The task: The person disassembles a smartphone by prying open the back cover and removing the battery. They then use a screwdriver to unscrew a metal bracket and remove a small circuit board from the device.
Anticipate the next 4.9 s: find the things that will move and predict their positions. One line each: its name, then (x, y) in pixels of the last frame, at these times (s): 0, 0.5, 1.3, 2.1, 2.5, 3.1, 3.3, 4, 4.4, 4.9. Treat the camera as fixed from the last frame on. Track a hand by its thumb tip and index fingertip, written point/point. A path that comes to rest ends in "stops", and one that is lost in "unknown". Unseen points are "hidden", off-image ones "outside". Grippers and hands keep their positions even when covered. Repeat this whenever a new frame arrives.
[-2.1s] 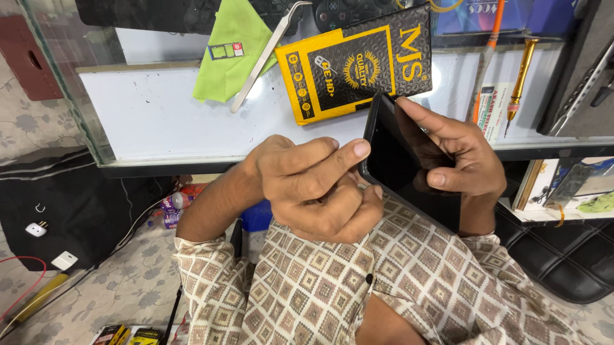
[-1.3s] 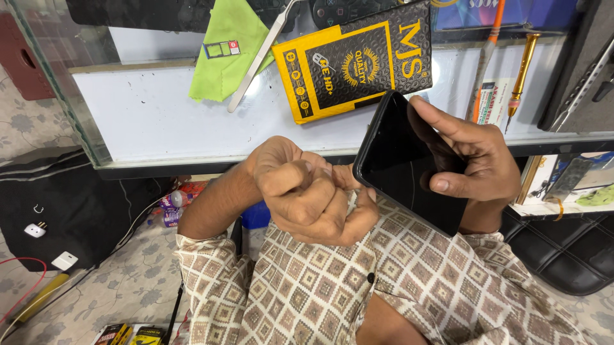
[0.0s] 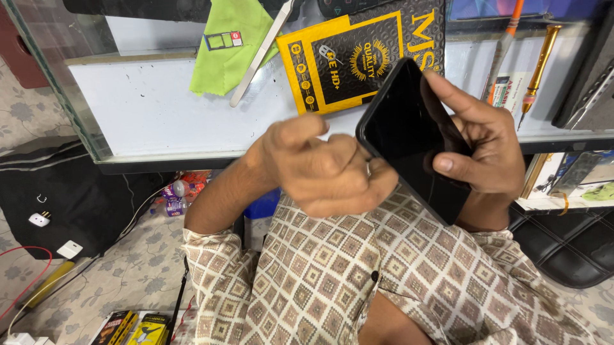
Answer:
black smartphone body: (415, 141) (416, 115) (424, 97) (432, 74) (431, 75) (411, 128) (417, 142) (404, 128) (402, 125) (401, 108)
left hand: (377, 159)/(386, 171) (391, 114)/(403, 123) (414, 135)/(424, 140) (445, 177)/(429, 171) (431, 177)/(432, 177) (373, 109)/(340, 93) (376, 145)/(350, 117) (399, 185)/(379, 139) (396, 173)/(387, 153) (378, 134)/(379, 135)
right hand: (437, 157)/(435, 78) (433, 128)/(418, 59) (437, 112)/(430, 41) (456, 85)/(456, 15) (528, 51)/(457, 13) (461, 187)/(403, 86) (462, 199)/(406, 93) (394, 169)/(402, 84) (396, 174)/(408, 86) (401, 176)/(414, 76)

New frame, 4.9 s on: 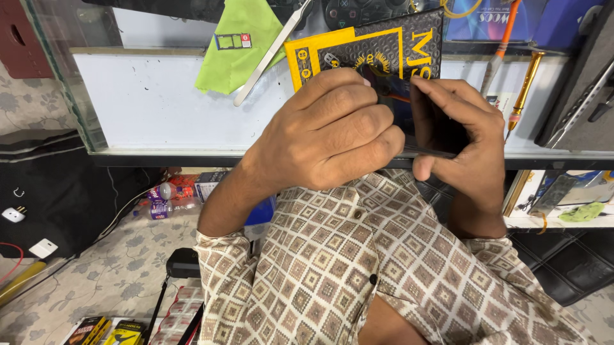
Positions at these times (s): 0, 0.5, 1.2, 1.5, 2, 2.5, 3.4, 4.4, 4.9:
black smartphone body: (408, 113) (409, 99) (412, 93) (410, 94) (407, 90) (408, 82) (401, 71) (399, 70) (400, 65)
left hand: (387, 135)/(390, 135) (394, 118)/(394, 111) (405, 126)/(370, 115) (393, 122)/(361, 110) (368, 104)/(372, 103) (367, 75)/(382, 84) (394, 98)/(391, 109) (406, 118)/(412, 125) (405, 129)/(417, 132)
right hand: (403, 178)/(417, 85) (397, 156)/(417, 74) (388, 156)/(420, 63) (384, 158)/(419, 61) (389, 151)/(421, 65) (455, 111)/(416, 59) (412, 112)/(414, 58) (409, 103)/(414, 52) (412, 97)/(420, 47)

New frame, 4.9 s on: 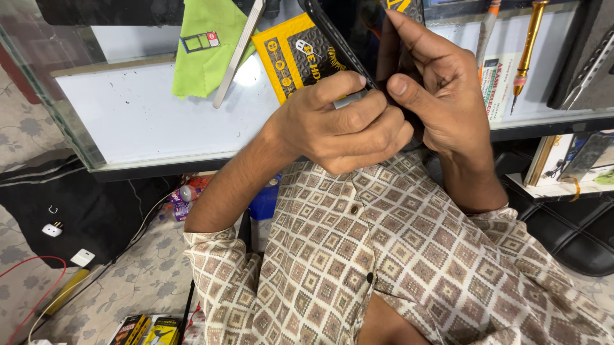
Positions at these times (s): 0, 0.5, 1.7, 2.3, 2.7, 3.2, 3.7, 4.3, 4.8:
black smartphone body: (369, 48) (368, 50) (360, 65) (360, 59) (364, 57) (357, 58) (374, 68) (388, 66) (393, 81)
black phone back cover: hidden hidden hidden hidden hidden hidden hidden (376, 72) (390, 86)
left hand: (382, 120)/(396, 121) (376, 115)/(387, 116) (369, 107)/(381, 110) (375, 115)/(389, 124) (377, 116)/(387, 124) (370, 121)/(381, 125) (380, 133)/(374, 107) (356, 62)/(305, 0) (338, 58)/(385, 46)
right hand: (388, 83)/(392, 23) (387, 82)/(395, 24) (378, 96)/(376, 36) (378, 91)/(382, 32) (377, 88)/(383, 23) (373, 90)/(382, 18) (397, 91)/(380, 28) (436, 85)/(364, 73) (441, 86)/(375, 100)

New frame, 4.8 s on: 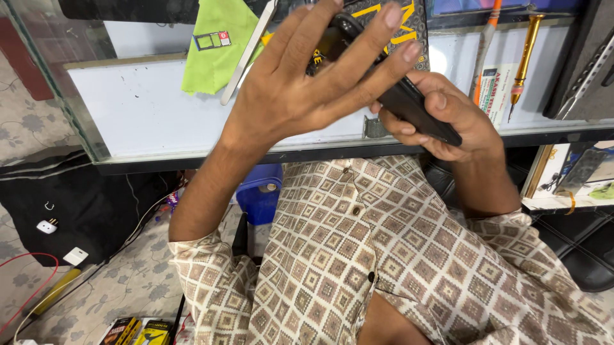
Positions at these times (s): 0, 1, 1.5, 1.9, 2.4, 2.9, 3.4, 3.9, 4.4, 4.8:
black smartphone body: (398, 84) (389, 61) (386, 58) (390, 59) (391, 58) (380, 36) (368, 28) (365, 30) (365, 34) (364, 53)
black phone back cover: (395, 89) (376, 61) (375, 58) (382, 60) (380, 48) (376, 25) (361, 21) (357, 18) (354, 17) (345, 30)
left hand: (348, 61)/(393, 49) (393, 138)/(359, 29) (390, 136)/(355, 27) (389, 137)/(360, 36) (353, 65)/outside (354, 61)/outside (354, 48)/outside (352, 36)/(314, 12) (345, 35)/outside (328, 26)/outside
right hand: (442, 90)/(380, 104) (382, 120)/(388, 39) (383, 118)/(381, 36) (385, 122)/(391, 34) (372, 125)/(403, 35) (347, 135)/(393, 38) (336, 130)/(381, 34) (332, 120)/(376, 32) (342, 120)/(377, 34) (362, 111)/(365, 42)

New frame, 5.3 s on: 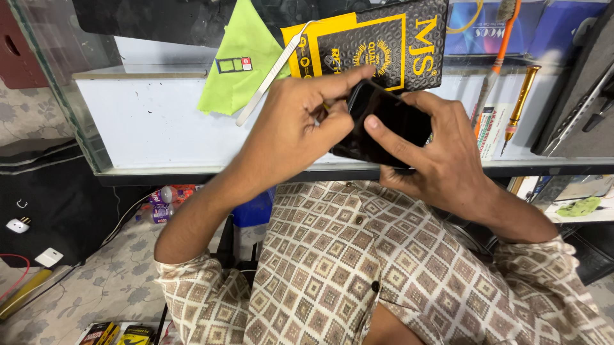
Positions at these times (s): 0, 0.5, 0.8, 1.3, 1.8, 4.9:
black smartphone body: (384, 125) (377, 130) (376, 133) (385, 139) (425, 102) (427, 121)
black phone back cover: (345, 146) (330, 140) (328, 133) (340, 143) (349, 149) (407, 35)
left hand: (344, 114)/(367, 77) (333, 110)/(355, 85) (331, 97)/(346, 85) (324, 92)/(341, 87) (325, 88)/(343, 87) (335, 12)/(319, 30)
right hand: (387, 165)/(367, 123) (389, 174)/(359, 130) (390, 171)/(360, 130) (407, 182)/(384, 126) (455, 143)/(417, 108) (470, 144)/(416, 115)

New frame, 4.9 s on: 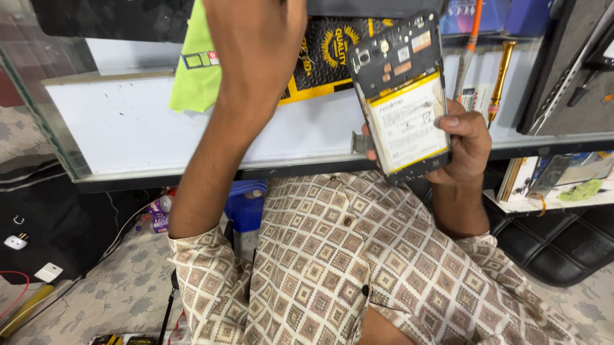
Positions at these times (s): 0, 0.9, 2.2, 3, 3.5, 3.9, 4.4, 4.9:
black smartphone body: (403, 101) (338, 74) (346, 122) (345, 122) (327, 110) (306, 90) (336, 102) (358, 113)
black phone back cover: (369, 5) (377, 35) stops
yellow and black MJS box: (331, 53) (331, 53) (331, 53) (331, 53) (331, 53) (362, 137) (396, 153) (396, 153)
left hand: outside/(277, 8) (324, 129)/(256, 48) (337, 166)/(308, 99) (319, 165)/(332, 94) (306, 153)/(298, 83) (294, 141)/(268, 65) (316, 147)/(308, 75) (331, 149)/(340, 79)
right hand: (449, 122)/(392, 96) (391, 84)/(415, 43) (393, 121)/(403, 81) (376, 142)/(405, 110) (386, 140)/(404, 121) (318, 121)/(314, 110) (428, 74)/(436, 69) (481, 100)/(497, 92)

